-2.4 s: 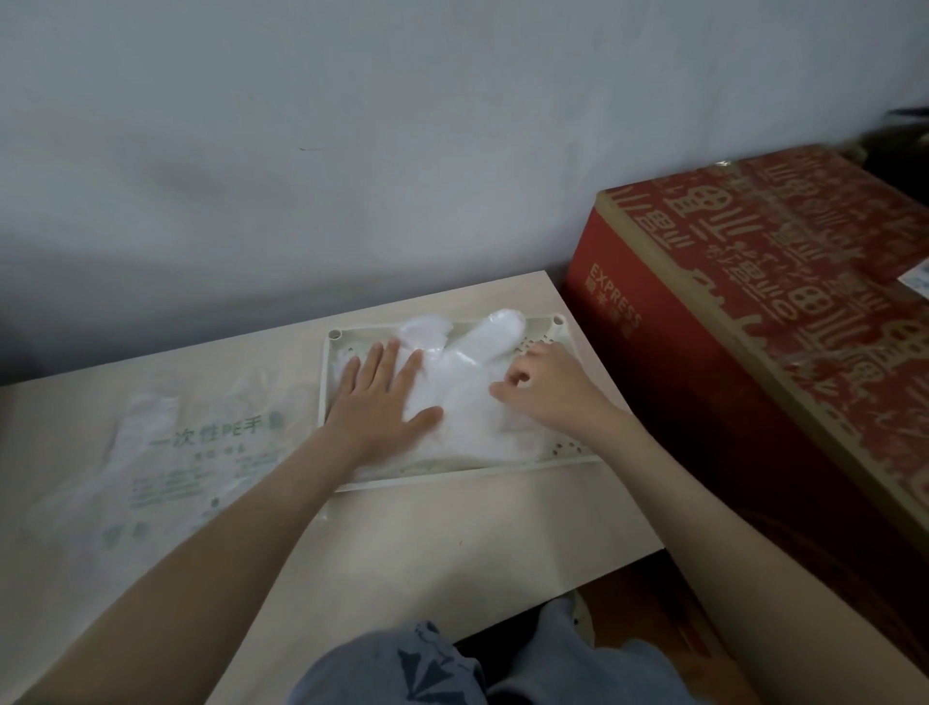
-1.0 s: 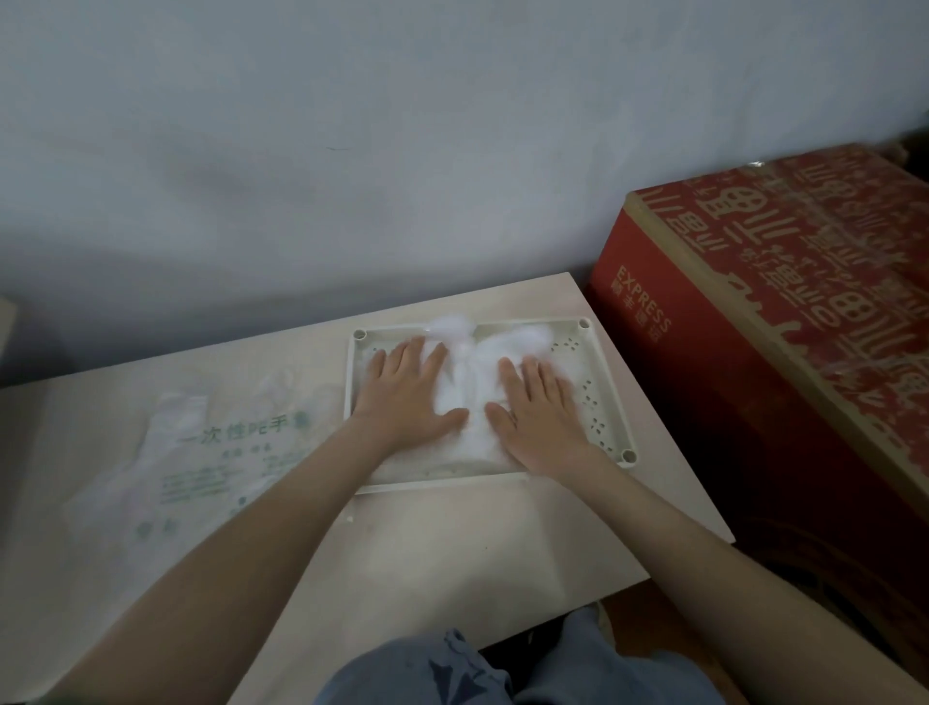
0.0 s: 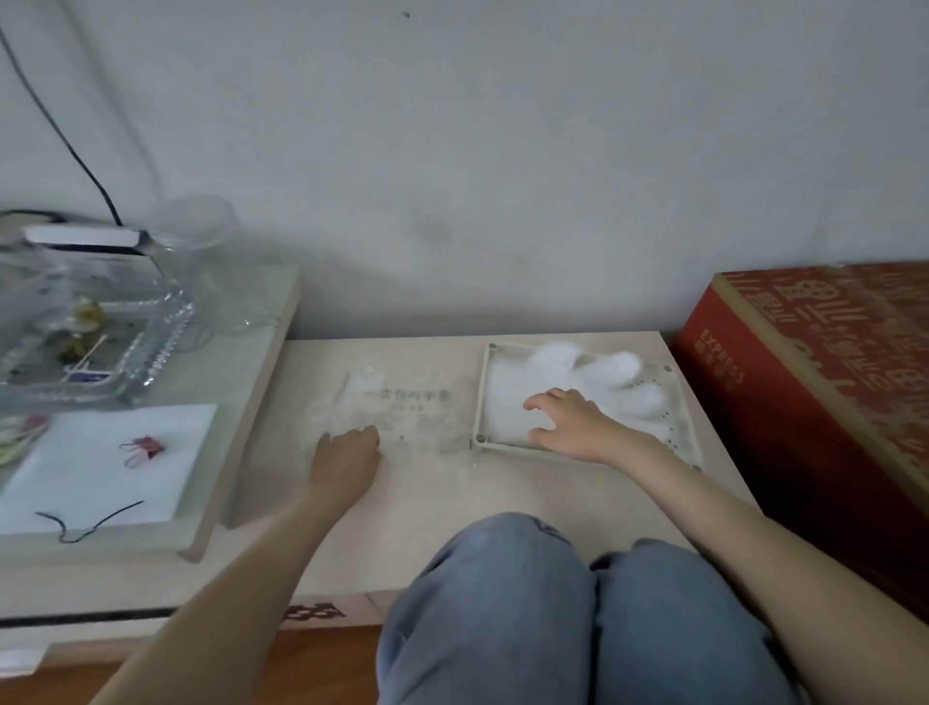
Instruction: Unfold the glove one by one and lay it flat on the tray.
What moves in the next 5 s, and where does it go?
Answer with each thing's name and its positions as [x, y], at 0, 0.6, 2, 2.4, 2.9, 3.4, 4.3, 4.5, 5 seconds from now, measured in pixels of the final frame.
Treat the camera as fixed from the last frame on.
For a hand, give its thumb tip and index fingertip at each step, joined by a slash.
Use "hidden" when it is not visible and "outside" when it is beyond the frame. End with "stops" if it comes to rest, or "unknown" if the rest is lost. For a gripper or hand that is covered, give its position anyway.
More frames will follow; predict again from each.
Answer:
clear disposable plastic glove: [370, 419] [552, 344] [559, 401] [561, 409] [559, 407] [567, 405] [577, 409] stops
left hand: [375, 444]/[368, 439] [526, 337]/[514, 339] [547, 356]/[543, 366] [555, 360]/[542, 366] [541, 345]/[530, 351] [542, 353]/[532, 359] [565, 386]/[552, 376] [563, 408]/[547, 374] [568, 413]/[562, 368]
right hand: [530, 429]/[522, 404] [574, 343]/[512, 389] [582, 369]/[574, 372] [584, 395]/[597, 379] [571, 382]/[572, 376] [601, 362]/[605, 368] [605, 387]/[603, 368] [617, 382]/[608, 372] [594, 377]/[599, 381]

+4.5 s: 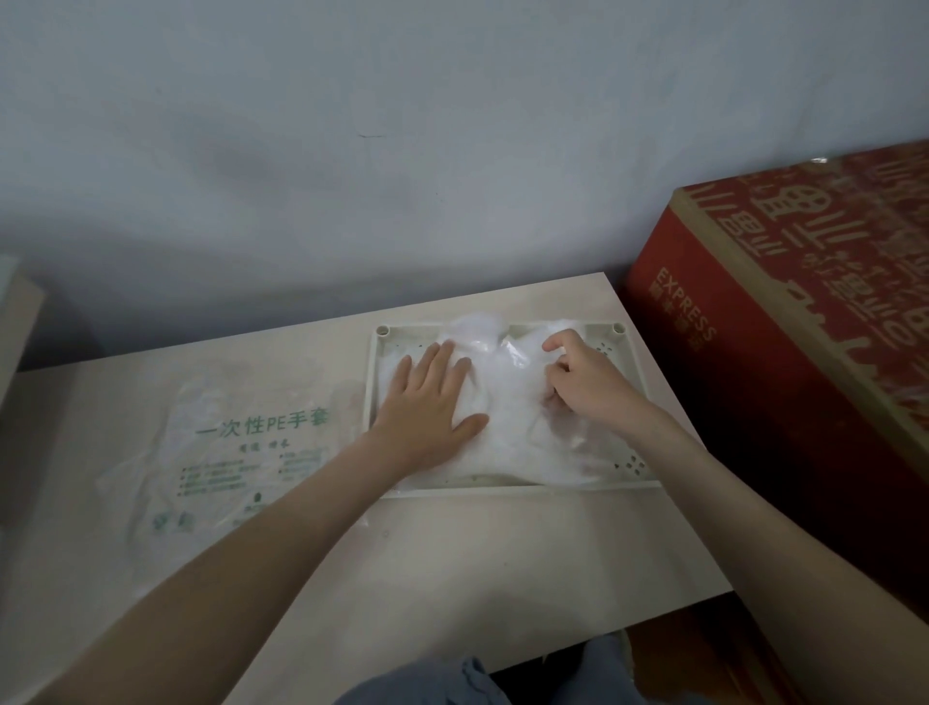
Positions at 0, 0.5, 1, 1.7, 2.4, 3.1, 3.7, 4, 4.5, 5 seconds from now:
left hand: [484, 416]/[463, 357] [491, 421]/[480, 350] [494, 420]/[478, 347] [495, 421]/[475, 350] [491, 422]/[477, 352] [501, 416]/[487, 352] [502, 414]/[486, 351] [498, 409]/[483, 350] [496, 397]/[481, 347] [497, 401]/[481, 351]
right hand: [554, 362]/[543, 346] [524, 357]/[531, 363] [522, 346]/[552, 335] [550, 383]/[570, 393] [556, 361]/[551, 332] [587, 357]/[599, 337] [524, 414]/[546, 417] [541, 401]/[547, 411] [536, 404]/[533, 373] [578, 389]/[570, 387]

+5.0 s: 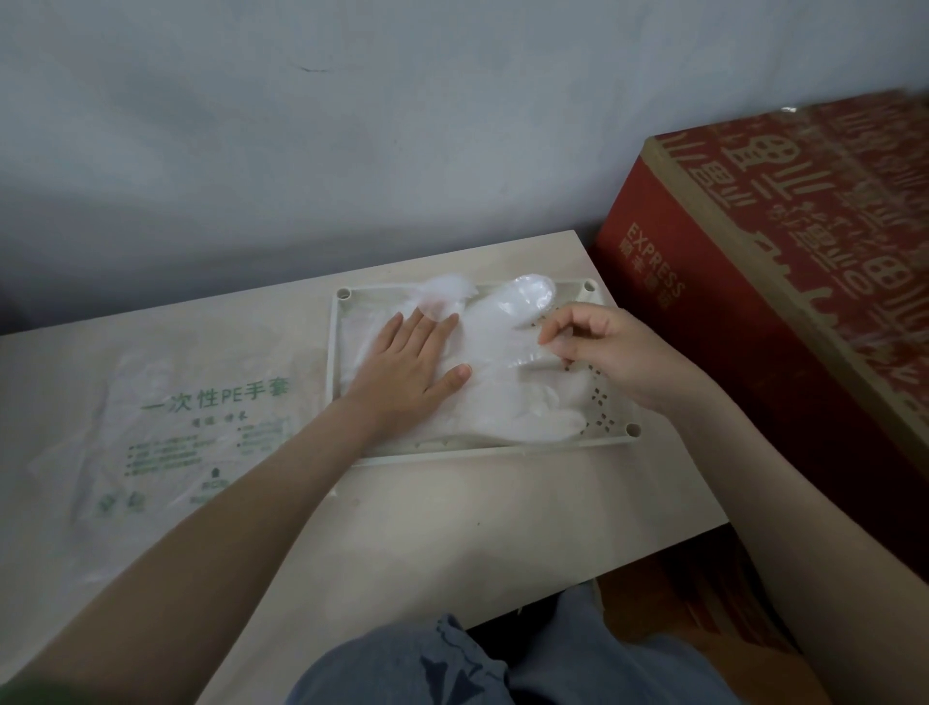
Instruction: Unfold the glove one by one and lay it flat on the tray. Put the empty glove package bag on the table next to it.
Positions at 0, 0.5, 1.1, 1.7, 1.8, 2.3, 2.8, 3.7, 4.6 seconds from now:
clear disposable plastic glove: [479, 360] [485, 366] [481, 364] [465, 348] [465, 345] [451, 354] [418, 495] [418, 495] hidden
clear disposable plastic glove: [152, 445] [152, 445] [152, 445] [152, 445] [152, 445] [152, 445] [150, 455] [269, 316] [482, 377]
left hand: [466, 363]/[449, 313] [475, 383]/[456, 309] [478, 387]/[469, 315] [461, 360]/[453, 295] [461, 365]/[454, 293] [414, 329]/[435, 302] [255, 482]/[205, 418] [350, 376]/[342, 374] [424, 313]/[422, 333]
right hand: [549, 348]/[540, 346] [534, 381]/[516, 372] [499, 346]/[489, 340] [479, 351]/[504, 304] [481, 352]/[510, 297] [489, 347]/[502, 300] [418, 371]/[392, 316] [408, 269]/[322, 353] [518, 333]/[512, 342]

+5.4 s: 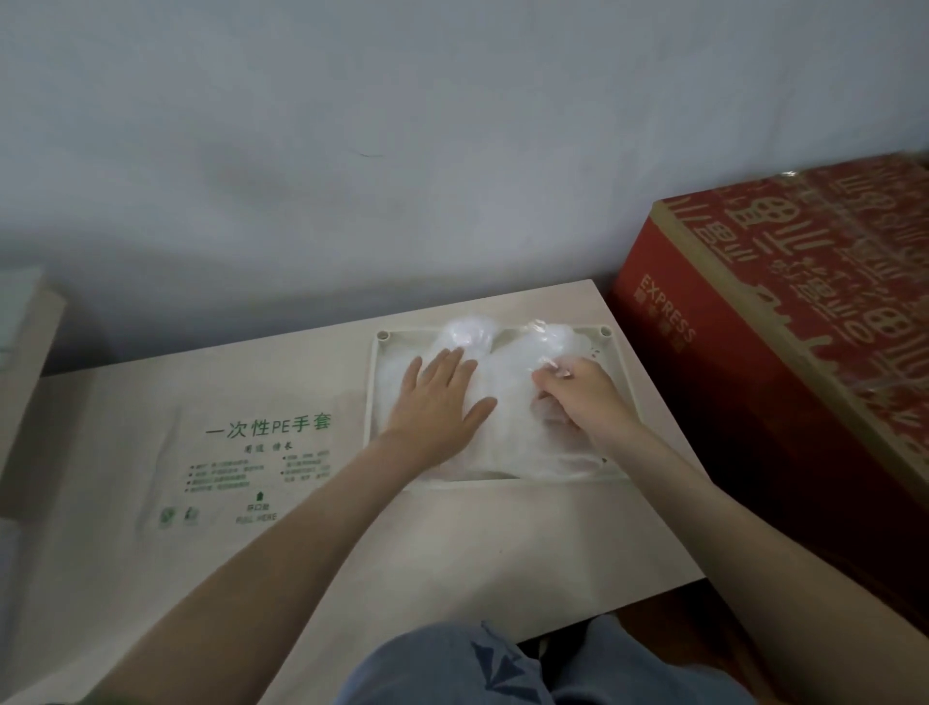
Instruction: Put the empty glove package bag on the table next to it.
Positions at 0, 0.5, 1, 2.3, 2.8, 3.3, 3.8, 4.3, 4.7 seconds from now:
clear disposable plastic glove: [508, 401] [509, 399] [516, 400] [515, 402] [515, 406] [513, 407] [513, 404] [487, 399] [490, 402]
left hand: [489, 395]/[470, 355] [488, 408]/[473, 351] [495, 416]/[488, 353] [494, 412]/[481, 352] [494, 397]/[475, 334] [476, 415]/[458, 363] [477, 418]/[462, 363] [475, 416]/[456, 361] [467, 396]/[450, 348]
right hand: [537, 372]/[538, 386] [550, 366]/[554, 376] [576, 377]/[585, 392] [580, 402]/[583, 411] [586, 419]/[564, 371] [591, 452]/[571, 398] [578, 382]/[572, 357] [505, 410]/[517, 365] [523, 402]/[538, 362]

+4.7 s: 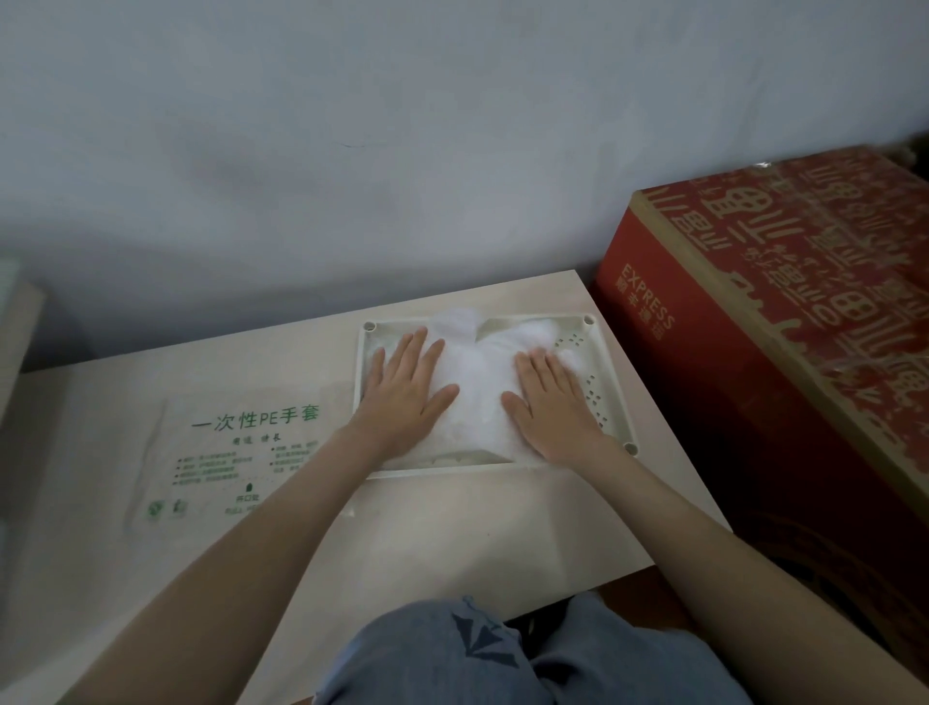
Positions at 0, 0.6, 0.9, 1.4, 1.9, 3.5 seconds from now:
clear glove package bag with green print: [242, 456] [242, 456] [247, 477] [256, 503] [223, 468] outside
left hand: [453, 384]/[437, 338] [262, 464]/[233, 400] [205, 462]/[212, 436] [248, 442]/[248, 427] [186, 407]/[173, 415] outside
right hand: [509, 390]/[524, 351] [450, 397]/[439, 358] [425, 407]/[412, 372] [409, 412]/[399, 395] [325, 405]/[355, 357] outside

